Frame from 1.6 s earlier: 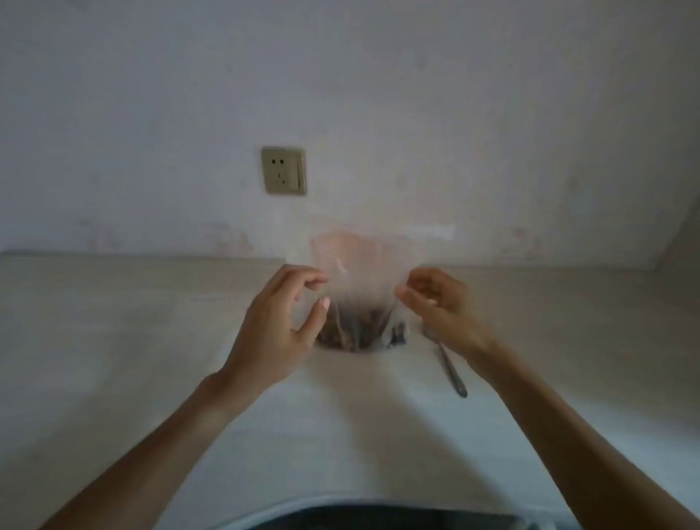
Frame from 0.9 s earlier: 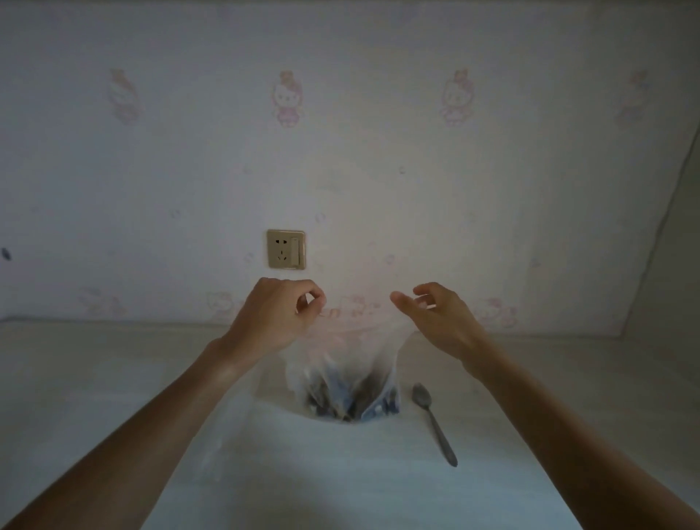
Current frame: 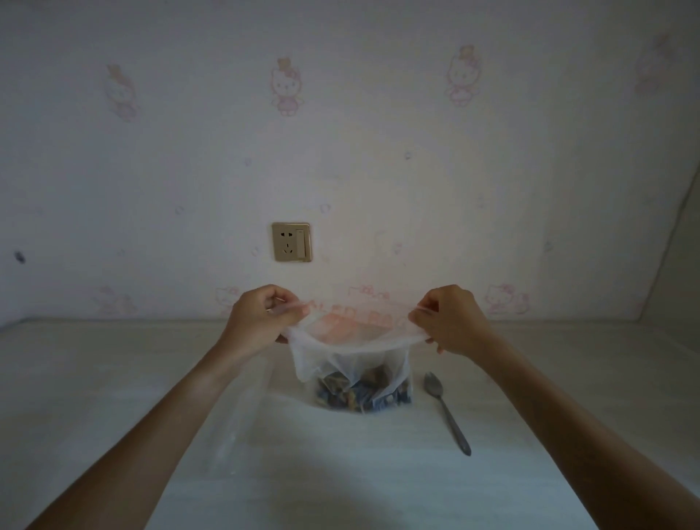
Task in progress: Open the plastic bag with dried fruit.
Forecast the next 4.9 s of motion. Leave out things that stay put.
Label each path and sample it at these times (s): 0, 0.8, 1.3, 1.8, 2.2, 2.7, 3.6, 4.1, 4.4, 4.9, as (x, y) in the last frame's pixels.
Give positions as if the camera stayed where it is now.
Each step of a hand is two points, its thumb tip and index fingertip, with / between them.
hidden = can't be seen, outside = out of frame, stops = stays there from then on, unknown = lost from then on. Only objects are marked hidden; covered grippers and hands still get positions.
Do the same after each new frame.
large plastic bag of dried fruit: (354, 355) (361, 353) (365, 357) (366, 363) (366, 367) (367, 366) (366, 367) (366, 358) (362, 365) (362, 367)
left hand: (309, 306)/(297, 308) (308, 309)/(313, 312) (312, 326)/(325, 325) (301, 314)/(308, 340) (310, 343)/(317, 350) (308, 348)/(322, 347) (312, 368)/(321, 366) (307, 357)/(328, 357) (297, 335)/(300, 338) (313, 341)/(321, 351)
right hand: (416, 313)/(421, 325) (429, 309)/(421, 309) (418, 326)/(404, 326) (426, 316)/(417, 342) (429, 341)/(432, 369) (418, 351)/(409, 346) (428, 363)/(424, 366) (423, 358)/(405, 353) (418, 348)/(415, 324) (416, 333)/(401, 348)

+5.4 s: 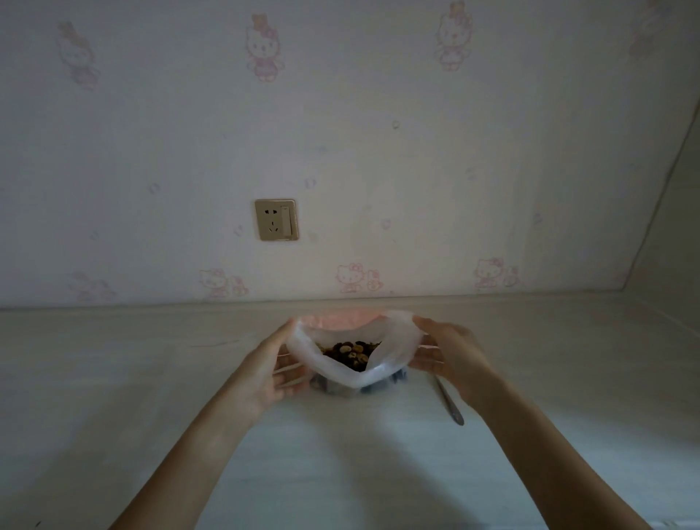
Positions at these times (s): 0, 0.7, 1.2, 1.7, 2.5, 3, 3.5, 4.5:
left hand: (297, 322)/(308, 346) (308, 354)/(322, 345) (310, 318)/(310, 335) (313, 337)/(317, 342) (309, 359)/(313, 360) (312, 377)/(332, 362) (319, 357)/(327, 350) (339, 381)/(333, 328)
right hand: (412, 320)/(407, 332) (412, 349)/(398, 335) (389, 323)/(397, 325) (398, 334)/(387, 335) (405, 350)/(396, 353) (402, 368)/(387, 358) (389, 342)/(383, 318) (395, 373)/(394, 349)

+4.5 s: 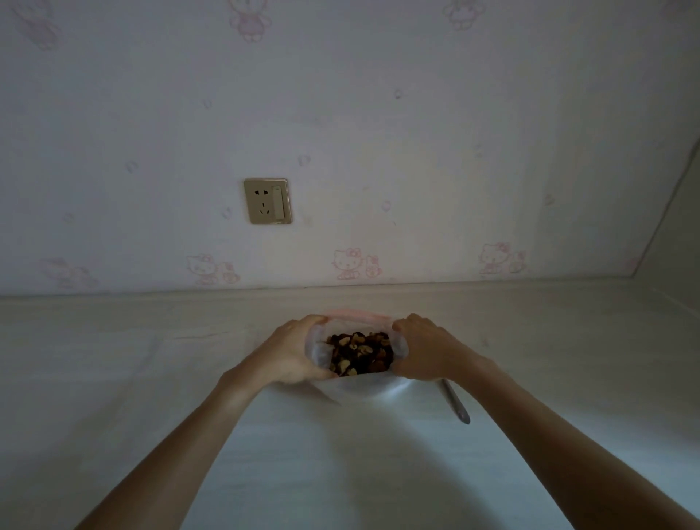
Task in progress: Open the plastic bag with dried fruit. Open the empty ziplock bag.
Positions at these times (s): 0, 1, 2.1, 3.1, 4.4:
small clear ziplock bag: (197, 377) (202, 405) (290, 366) (380, 387) (366, 327)
left hand: (336, 375)/(330, 318) (242, 357)/(244, 351) (276, 346)/(279, 335) (322, 327)/(314, 343) (325, 304)/(326, 311)
right hand: (395, 366)/(395, 341) (358, 385)/(353, 378) (315, 312)/(315, 318) (390, 303)/(375, 309) (412, 312)/(404, 315)

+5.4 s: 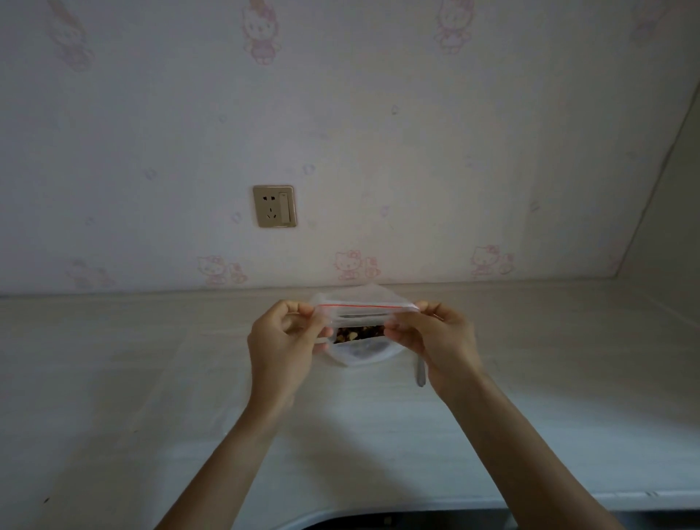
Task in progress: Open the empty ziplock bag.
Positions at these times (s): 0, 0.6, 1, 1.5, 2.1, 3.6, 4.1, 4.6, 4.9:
small clear ziplock bag: (364, 309) (369, 324) (372, 325) (368, 327) (370, 319) (368, 321) (376, 335) (376, 340) (382, 336)
left hand: (324, 312)/(315, 318) (337, 321)/(344, 322) (345, 327)/(357, 321) (345, 323)/(327, 341) (338, 319)/(330, 322) (339, 330)/(321, 327) (362, 346)/(345, 340) (337, 325)/(351, 327) (354, 328)/(355, 331)
right hand: (395, 318)/(407, 312) (399, 313)/(390, 321) (402, 319)/(374, 305) (392, 325)/(394, 338) (404, 329)/(412, 331) (402, 333)/(416, 337) (404, 336)/(407, 336) (413, 331)/(399, 333) (422, 315)/(398, 312)

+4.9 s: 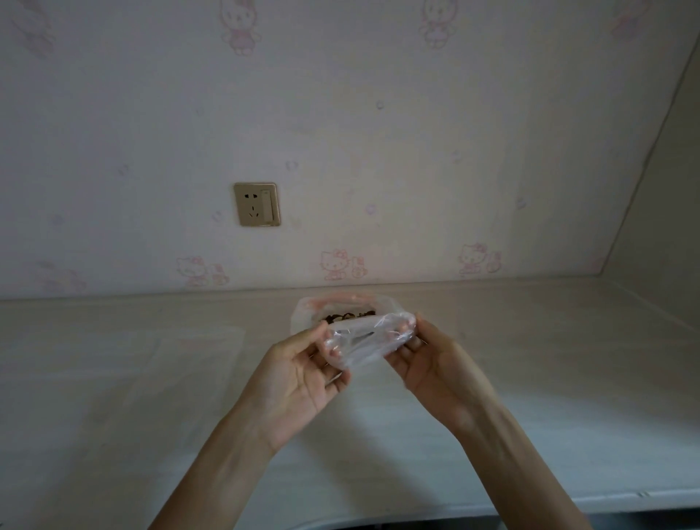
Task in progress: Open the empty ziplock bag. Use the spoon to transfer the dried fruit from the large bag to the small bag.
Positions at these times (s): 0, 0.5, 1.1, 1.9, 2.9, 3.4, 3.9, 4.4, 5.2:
small clear ziplock bag: (367, 338) (359, 348) (361, 349) (356, 382) (363, 387) stops
metal spoon: (408, 378) (408, 378) (408, 378) (408, 378) (408, 354) (423, 355) (444, 304) (390, 308) (384, 321)
left hand: (338, 330)/(338, 332) (347, 349)/(323, 331) (324, 345)/(342, 351) (352, 404)/(338, 375) (301, 329)/(293, 324) (312, 331)/(300, 309) (314, 331)/(303, 309) stops
right hand: (409, 315)/(384, 312) (384, 357)/(379, 347) (406, 346)/(371, 349) (396, 386)/(390, 387) (406, 353)/(417, 365) (424, 361)/(434, 363) (454, 310)/(450, 308) (402, 293)/(396, 305) (390, 311)/(381, 321)

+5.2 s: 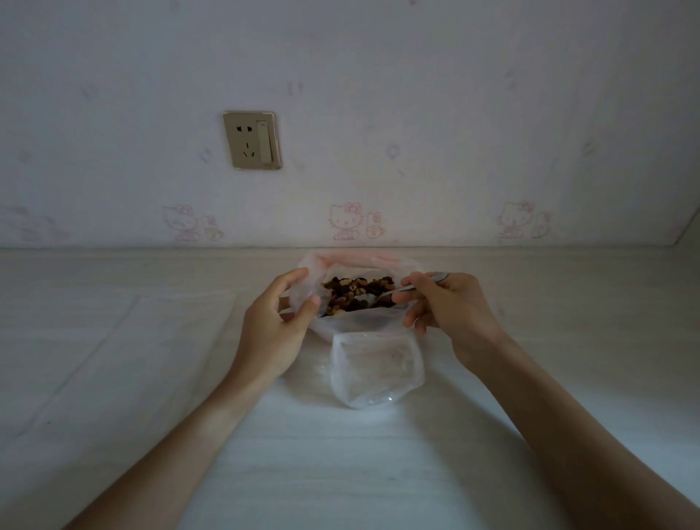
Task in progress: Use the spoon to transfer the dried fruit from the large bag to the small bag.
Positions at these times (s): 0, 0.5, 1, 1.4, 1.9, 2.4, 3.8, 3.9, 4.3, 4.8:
small clear ziplock bag: (376, 368) (376, 368) (376, 368) (367, 368) (364, 375) (364, 374) (364, 374) (364, 374) (367, 379) (358, 374)
metal spoon: (405, 288) (396, 289) (400, 286) (406, 321) (402, 301) (423, 282) (407, 278) (409, 277) (402, 311) (391, 305)
spoonful of dried fruit: hidden hidden (361, 298) (381, 360) (375, 372) stops
spoonful of dried fruit: hidden hidden hidden hidden hidden hidden (370, 284) (373, 285) (369, 338) (342, 378)
left hand: (314, 295)/(308, 269) (315, 294)/(306, 269) (343, 345)/(323, 356) (337, 342)/(330, 359) (340, 337)/(335, 352) (314, 274)/(292, 293) (315, 288)/(294, 305) (322, 304)/(304, 328) (339, 347)/(334, 360) (329, 340)/(325, 355)
right hand: (412, 277)/(400, 289) (407, 280)/(395, 289) (431, 261)/(413, 279) (411, 276)/(406, 311) (418, 257)/(405, 290) (460, 249)/(437, 271) (446, 263)/(422, 276) (450, 259)/(426, 273) (428, 262)/(413, 291) (420, 250)/(403, 287)

